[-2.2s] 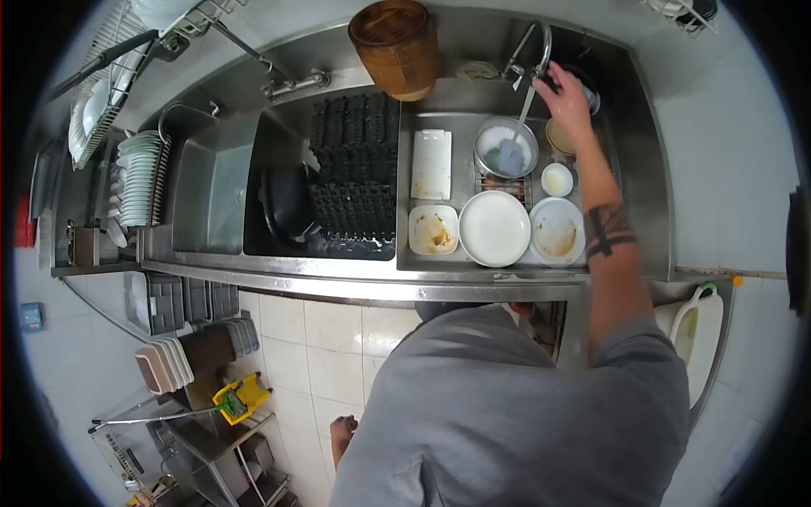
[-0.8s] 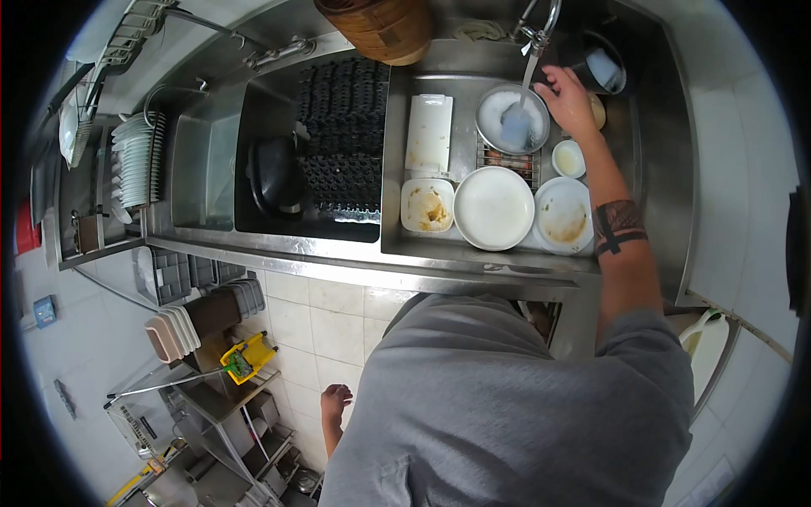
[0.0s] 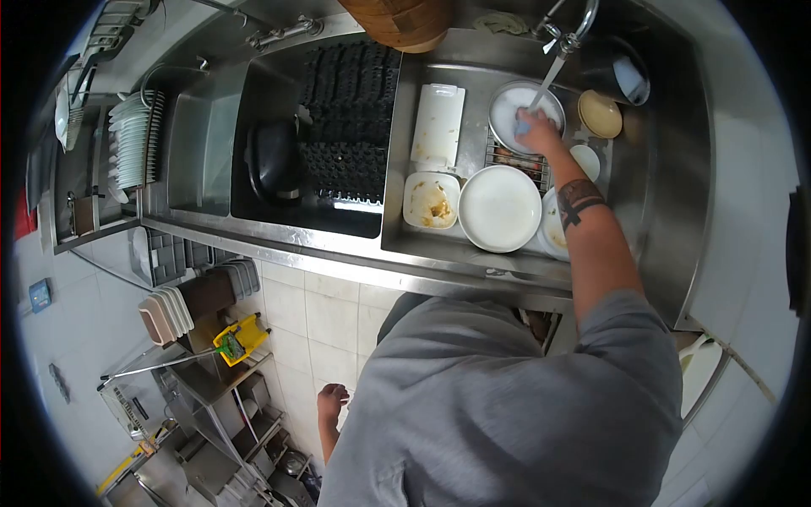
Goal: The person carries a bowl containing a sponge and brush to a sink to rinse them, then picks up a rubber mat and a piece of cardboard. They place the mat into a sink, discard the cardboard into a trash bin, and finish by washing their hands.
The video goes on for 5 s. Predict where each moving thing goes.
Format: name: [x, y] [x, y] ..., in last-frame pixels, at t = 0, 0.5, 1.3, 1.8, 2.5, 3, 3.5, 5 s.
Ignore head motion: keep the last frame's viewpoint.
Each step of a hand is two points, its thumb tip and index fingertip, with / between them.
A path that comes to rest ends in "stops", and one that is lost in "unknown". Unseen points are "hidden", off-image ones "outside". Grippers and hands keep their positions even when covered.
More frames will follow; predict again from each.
round metal bowl: [526, 118] [526, 118] [526, 118] [526, 118] [526, 118] [526, 118] [526, 118] [321, 196]
blue sponge: [523, 125] [515, 104] [513, 116] [521, 119] [524, 120] [524, 120] [524, 120] [301, 207]
left hand: [342, 382]/[343, 383] [358, 393]/[359, 394] [358, 384]/[359, 386] [358, 380]/[359, 381] [362, 384]/[364, 384] [367, 385]/[369, 385] [360, 375]/[363, 375] [307, 401]/[311, 400]
right hand: [523, 127]/[524, 109] [518, 111]/[516, 102] [514, 116]/[520, 98] [515, 105]/[519, 98] [529, 61]/[529, 62] [531, 46]/[528, 48] [552, 139]/[556, 133] [337, 268]/[343, 225]

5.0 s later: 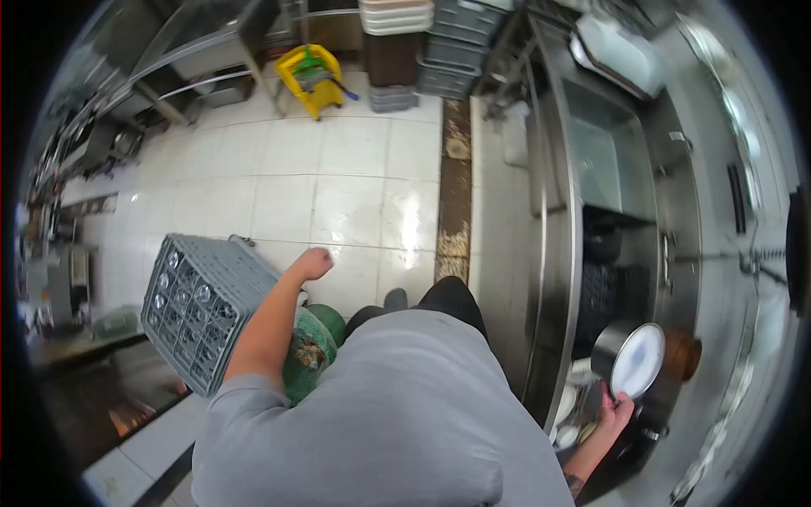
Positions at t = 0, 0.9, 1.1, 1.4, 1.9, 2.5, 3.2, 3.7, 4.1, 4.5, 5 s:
round metal bowl: [631, 359] [306, 51] [265, 44] [212, 52] [155, 92] [103, 124] [76, 165] [64, 175] [60, 182] [55, 184] [50, 187]
blue sponge: [637, 357] [302, 51] [264, 44] [212, 52] [154, 94] [103, 125] [75, 167] [64, 176] [60, 184] [55, 185] [50, 188]
left hand: [330, 258]/[326, 259] [285, 356]/[289, 361] [297, 331]/[302, 334] [192, 258]/[194, 260] [164, 246]/[168, 245] [116, 262]/[119, 263] [93, 251]/[95, 251] [71, 273]/[73, 274] [66, 260]/[68, 261] [57, 245]/[60, 246] [47, 226]/[48, 227]
right hand: [620, 391]/[623, 379] [319, 52]/[320, 49] [275, 43]/[277, 42] [214, 51]/[219, 50] [157, 85]/[160, 84] [103, 120]/[106, 119] [75, 160]/[76, 157] [62, 173]/[64, 171] [59, 179]/[61, 177] [53, 183]/[55, 180] [49, 184]/[50, 182]

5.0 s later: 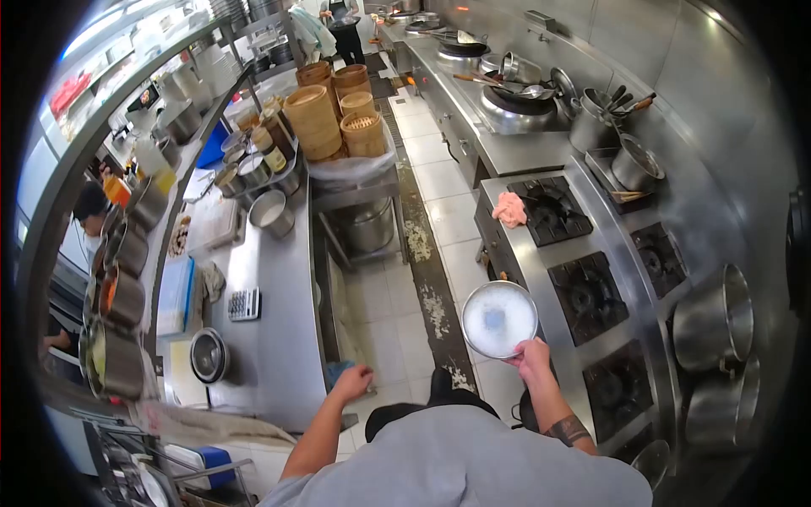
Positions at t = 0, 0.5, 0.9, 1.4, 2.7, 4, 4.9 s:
round metal bowl: [499, 319] [473, 207] [462, 156] [433, 105] [399, 53] [413, 34] [423, 34]
blue sponge: [494, 318] [470, 212] [458, 163] [431, 110] [399, 54] [413, 34] [415, 27]
left hand: [372, 372]/[370, 368] [363, 287]/[362, 289] [371, 222]/[370, 227] [389, 236]/[390, 243] [382, 124]/[384, 129] [347, 86]/[347, 90] [341, 64]/[341, 66]
right hand: [518, 345]/[521, 332] [490, 220]/[493, 215] [477, 160]/[478, 158] [446, 105]/[447, 105] [404, 50]/[405, 53] [412, 34]/[414, 37] [421, 20]/[424, 20]

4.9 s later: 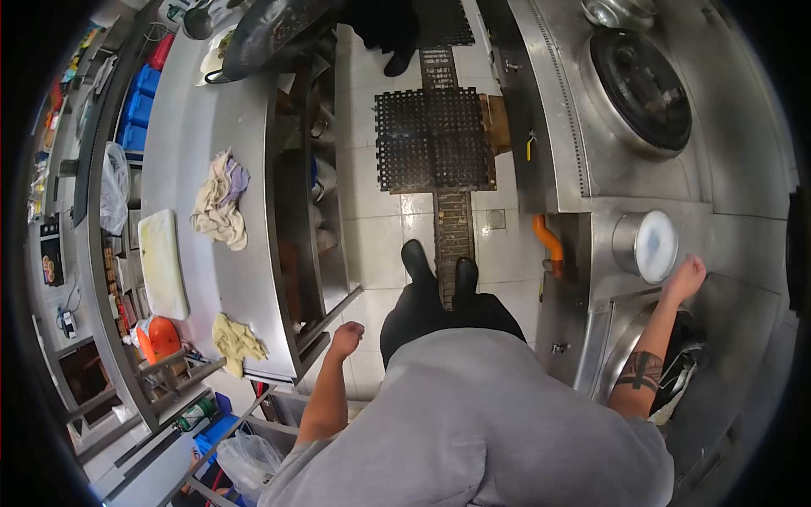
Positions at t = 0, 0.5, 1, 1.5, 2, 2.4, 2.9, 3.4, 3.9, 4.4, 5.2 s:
black perforated rubber mat: [433, 139] [433, 139] [433, 139] [433, 139] [433, 139] [430, 147] [429, 149] [424, 143] [420, 139] [414, 140] [425, 140]
left hand: [361, 324]/[362, 327] [331, 266]/[332, 268] [345, 259]/[345, 261] [359, 208]/[359, 212] [381, 189]/[380, 190] [387, 169]/[379, 169] [389, 166]/[386, 167] [382, 164]/[380, 167] [382, 181]/[378, 189] [368, 173]/[365, 184] [375, 133]/[365, 143]
right hand: [689, 254]/[691, 252] [580, 204]/[583, 199] [521, 172]/[521, 163] [447, 148]/[446, 150] [440, 169]/[438, 172] [467, 170]/[474, 167] [471, 168]/[482, 168] [476, 164]/[481, 166] [455, 130]/[460, 131] [469, 127]/[471, 127] [487, 154]/[489, 154]

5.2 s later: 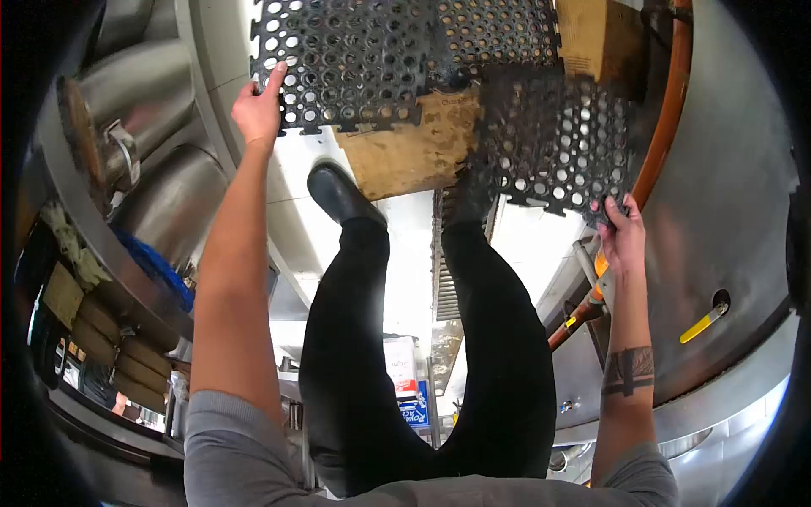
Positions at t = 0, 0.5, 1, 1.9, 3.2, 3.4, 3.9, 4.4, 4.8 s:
black perforated rubber mat: [444, 76] [431, 69] [432, 71] [408, 138] [494, 87] [483, 101] [521, 130] [523, 133] [504, 105]
left hand: [289, 64]/[269, 93] [340, 80]/[328, 90] [318, 76]/[316, 86] [329, 90]/[313, 97] [329, 87]/[317, 101] [330, 91]/[323, 100] [334, 137]/[336, 136] [344, 138]/[341, 132] [320, 98]/[312, 86]
right hand: [607, 192]/[609, 188] [536, 63]/[546, 64] [543, 60]/[541, 60] [566, 147]/[564, 147] [610, 188]/[606, 174] [589, 185]/[582, 179] [576, 219]/[578, 204] [573, 196]/[567, 200] [571, 201]/[562, 195]

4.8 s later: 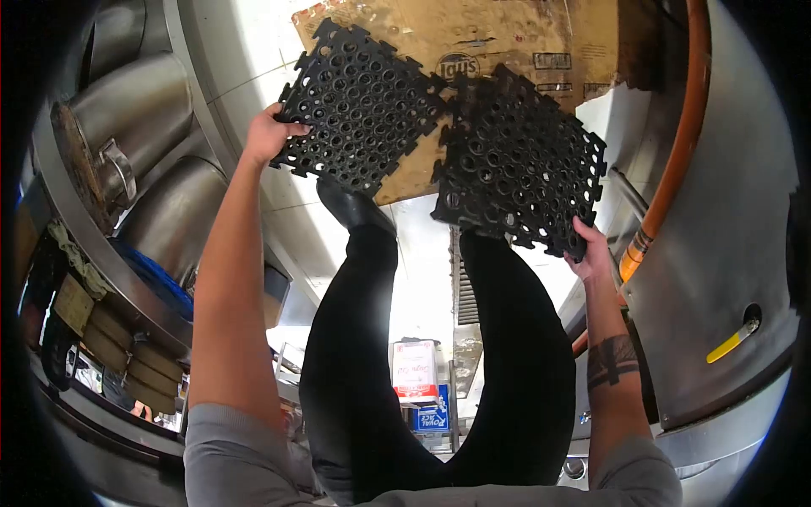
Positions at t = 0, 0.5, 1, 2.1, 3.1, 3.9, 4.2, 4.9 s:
black perforated rubber mat: [444, 137] [393, 111] [409, 104] [411, 102] [407, 125] [414, 131] [398, 137] [335, 127]
left hand: [305, 126]/[298, 114] [335, 128]/[330, 134] [360, 138]/[358, 138] [367, 67]/[340, 62] [393, 152]/[404, 149] [388, 162]/[373, 156] [383, 165]/[363, 143] [320, 149]/[288, 129]
right hand: [574, 214]/[565, 207] [418, 155]/[442, 143] [455, 125]/[456, 122] [461, 55]/[493, 20] [425, 95]/[421, 54] [432, 89]/[451, 75] [427, 86]/[444, 87] [452, 146]/[456, 150]

